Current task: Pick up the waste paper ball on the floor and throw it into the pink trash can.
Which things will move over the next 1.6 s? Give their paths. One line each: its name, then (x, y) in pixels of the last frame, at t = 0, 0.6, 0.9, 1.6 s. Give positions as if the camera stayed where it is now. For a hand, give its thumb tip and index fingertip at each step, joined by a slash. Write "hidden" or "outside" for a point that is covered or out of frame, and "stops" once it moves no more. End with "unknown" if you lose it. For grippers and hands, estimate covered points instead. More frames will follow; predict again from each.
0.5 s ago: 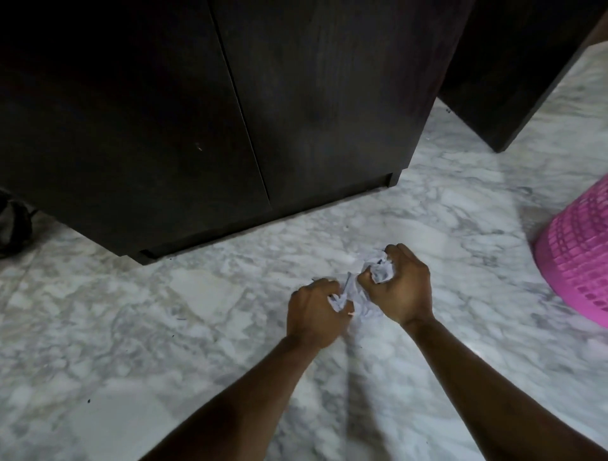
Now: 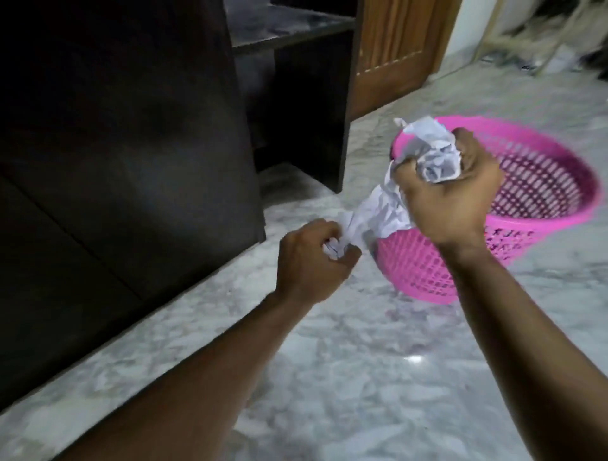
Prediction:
crumpled white paper: (394, 195) (510, 160) (498, 193) hidden
left hand: (348, 244)/(332, 254) (502, 177)/(466, 165) (509, 208)/(473, 172) (440, 181)/(399, 180)
right hand: (409, 160)/(425, 167) (502, 140)/(517, 152) (484, 158)/(493, 176) (574, 190)/(593, 209)

